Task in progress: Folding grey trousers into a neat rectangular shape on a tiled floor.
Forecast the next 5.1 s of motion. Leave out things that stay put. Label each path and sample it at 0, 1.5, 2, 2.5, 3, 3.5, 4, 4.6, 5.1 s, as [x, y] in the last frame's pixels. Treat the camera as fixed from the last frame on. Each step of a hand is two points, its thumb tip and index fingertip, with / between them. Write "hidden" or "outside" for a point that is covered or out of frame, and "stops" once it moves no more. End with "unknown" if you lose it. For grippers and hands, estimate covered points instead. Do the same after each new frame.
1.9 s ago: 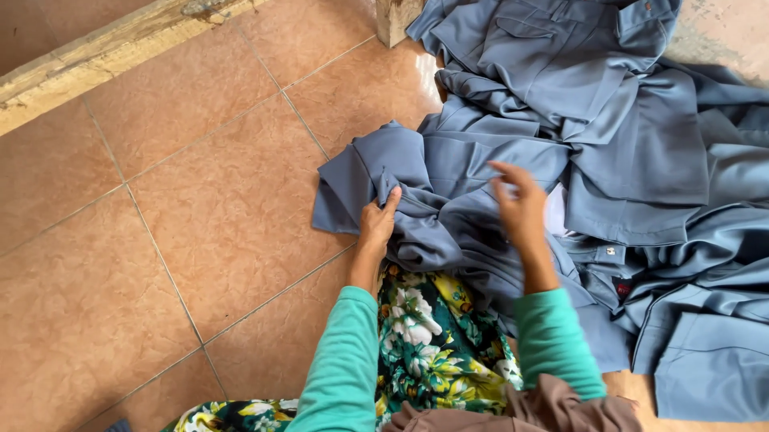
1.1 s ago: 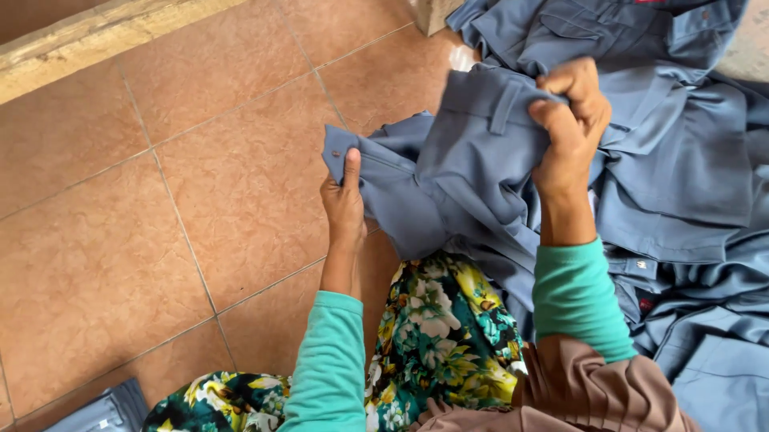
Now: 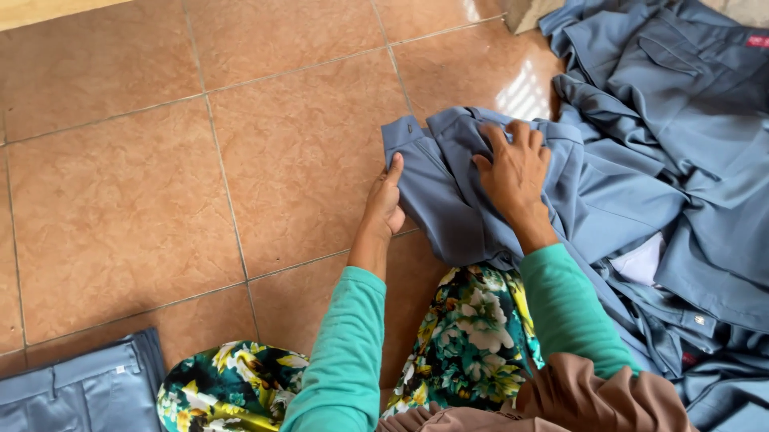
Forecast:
grey trousers: [487, 204] [350, 194] [338, 215] [373, 196] [277, 210] [293, 232] [270, 237] [246, 240] [216, 250]
left hand: [395, 154]/[405, 157] [225, 186]/[239, 190] [183, 218]/[219, 210] [264, 240]/[286, 222] [46, 272]/[90, 248] [222, 250]/[247, 264] [103, 263]/[139, 282] [182, 247]/[195, 263] [241, 269]/[214, 278]
right hand: [477, 162]/[490, 124] [384, 216]/[388, 225] [317, 261]/[337, 254] [410, 203]/[409, 190] [381, 218]/[375, 209] [336, 244]/[330, 231] [325, 254]/[314, 231] [319, 259]/[317, 227] [345, 267]/[339, 244]

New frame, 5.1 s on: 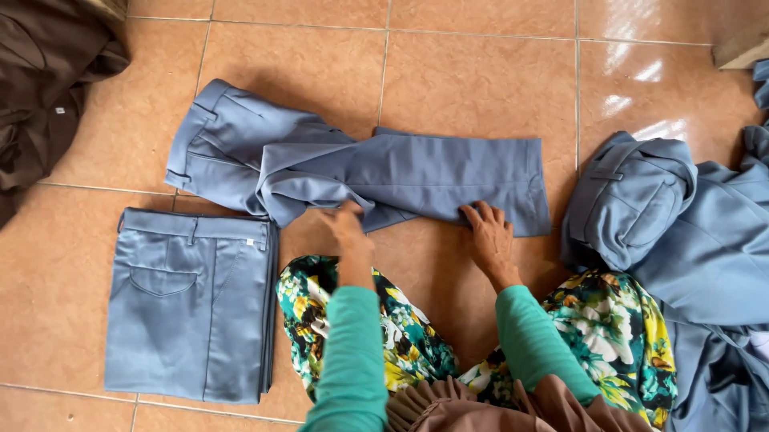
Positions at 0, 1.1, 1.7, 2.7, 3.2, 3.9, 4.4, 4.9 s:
grey trousers: [354, 174] [359, 183] [371, 180] [365, 177] [353, 170] [314, 161] [321, 166] [320, 168]
left hand: [368, 199]/[340, 199] [432, 194]/[452, 192] [415, 205]/[425, 206] [334, 211]/[341, 211] [397, 202]/[390, 225] [402, 228]/[379, 236] [440, 243]/[439, 240] [405, 217]/[416, 205]
right hand: [460, 232]/[463, 209] [505, 98]/[498, 89] [562, 178]/[562, 184] [571, 183]/[571, 175] [532, 218]/[516, 207] [461, 239]/[476, 233] [478, 181]/[486, 162] [502, 206]/[508, 197]

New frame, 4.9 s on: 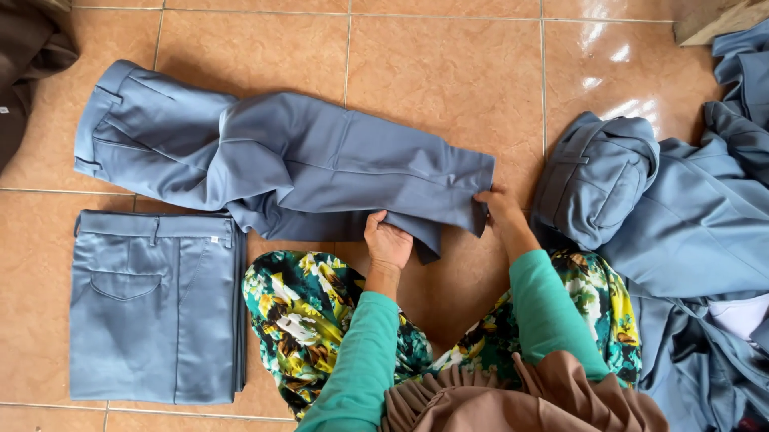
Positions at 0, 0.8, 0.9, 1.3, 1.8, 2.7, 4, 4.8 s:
grey trousers: [288, 162] [302, 168] [297, 166] [291, 161] [296, 160] [298, 160] [304, 161] [297, 161]
left hand: [379, 208]/[390, 196] [363, 201]/[379, 206] [345, 193]/[361, 202] [310, 190]/[320, 210] [326, 196]/[332, 210] [321, 193]/[318, 202] [399, 183]/[398, 161] [394, 138]/[383, 116]
right hand: [473, 193]/[479, 184] [503, 206]/[499, 208] [511, 208]/[509, 210] [503, 201]/[522, 188] [520, 192]/[529, 168] [487, 171]/[500, 160] [445, 176]/[453, 154] [480, 147]/[489, 123]

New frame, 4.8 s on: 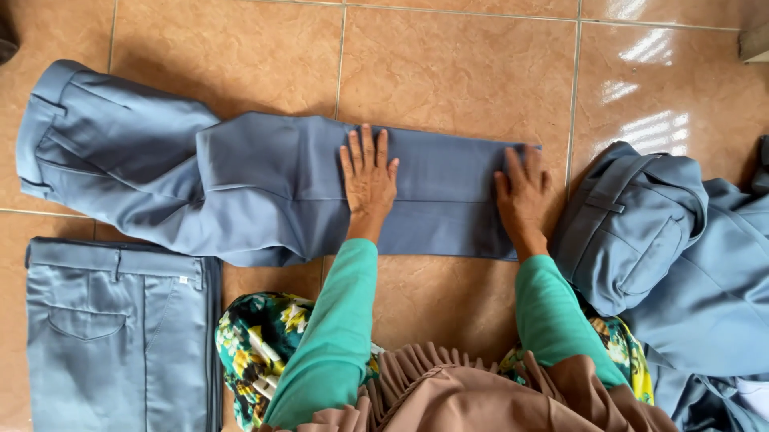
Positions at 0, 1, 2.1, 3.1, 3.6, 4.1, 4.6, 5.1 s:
grey trousers: [282, 186] [384, 236] [352, 212] [381, 207] [386, 203] [379, 206] [369, 201] [375, 198]
left hand: [397, 161]/[385, 133] [500, 266]/[488, 232] [363, 246]/[353, 230] [248, 226]/[222, 209] [248, 205]/[230, 199] [234, 204]/[258, 197] [202, 205]/[224, 199] [214, 204]/[199, 199]
right hand: [498, 178]/[511, 150] [703, 292]/[698, 261] [488, 270]/[506, 248] [331, 267]/[330, 225] [270, 252]/[246, 210] [320, 184]/[352, 172] [332, 236]/[323, 223] [431, 242]/[424, 223]

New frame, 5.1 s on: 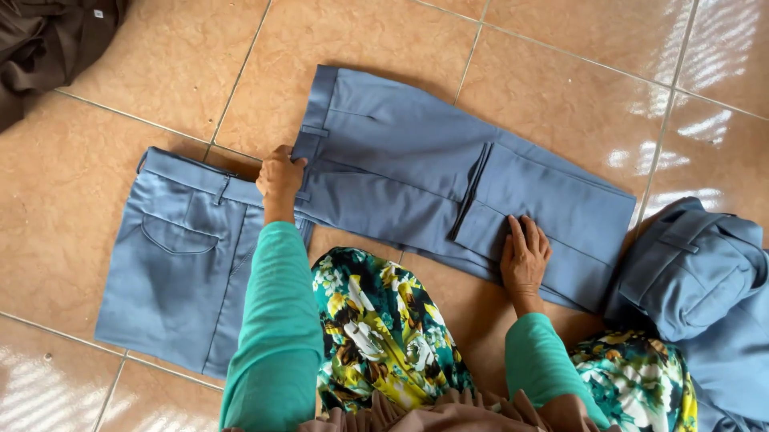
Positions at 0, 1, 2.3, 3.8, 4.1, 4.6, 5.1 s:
grey trousers: [463, 186] [465, 198] [473, 205] [497, 225] [497, 222] [493, 215] [492, 228]
left hand: [305, 159]/[291, 152] [421, 255]/[432, 249] [458, 252]/[469, 223] [436, 225]/[422, 217] [417, 206]/[410, 200] [416, 224]/[379, 204] [438, 236]/[429, 224]
right hand: [509, 234]/[509, 215] [484, 277]/[485, 271] [646, 257]/[653, 247] [545, 289]/[557, 270] [553, 288]/[568, 269] [531, 287]/[539, 261] [498, 318]/[523, 264]

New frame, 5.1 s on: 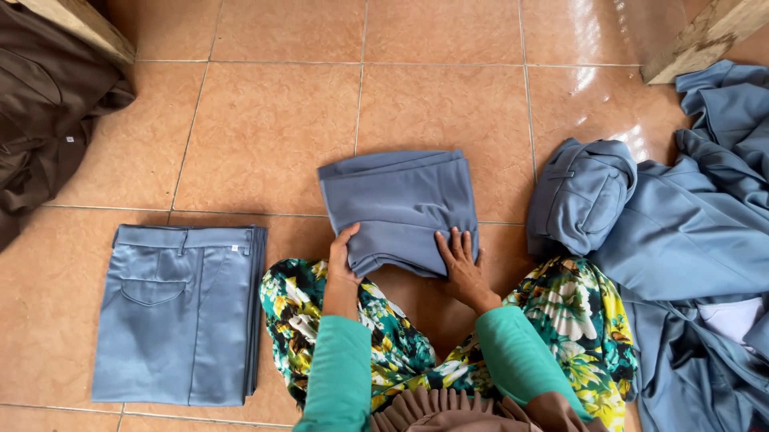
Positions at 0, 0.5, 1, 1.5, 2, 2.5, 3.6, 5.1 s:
grey trousers: [402, 210] [413, 176] [430, 181] [431, 186] [434, 188] [428, 189] [431, 188] [436, 189]
left hand: [357, 226]/[356, 222] [409, 149]/[392, 137] [375, 209]/[360, 207] [368, 210]/[357, 214] [365, 245]/[360, 242] [362, 244]/[357, 244] [363, 238]/[353, 243] [374, 190]/[358, 172]
right hand: [433, 285]/[439, 233] [456, 251]/[458, 233] [472, 240]/[495, 223] [481, 247]/[490, 241] [493, 249]/[491, 243] [478, 261]/[487, 261] [489, 260]/[495, 262] [503, 191]/[506, 190]

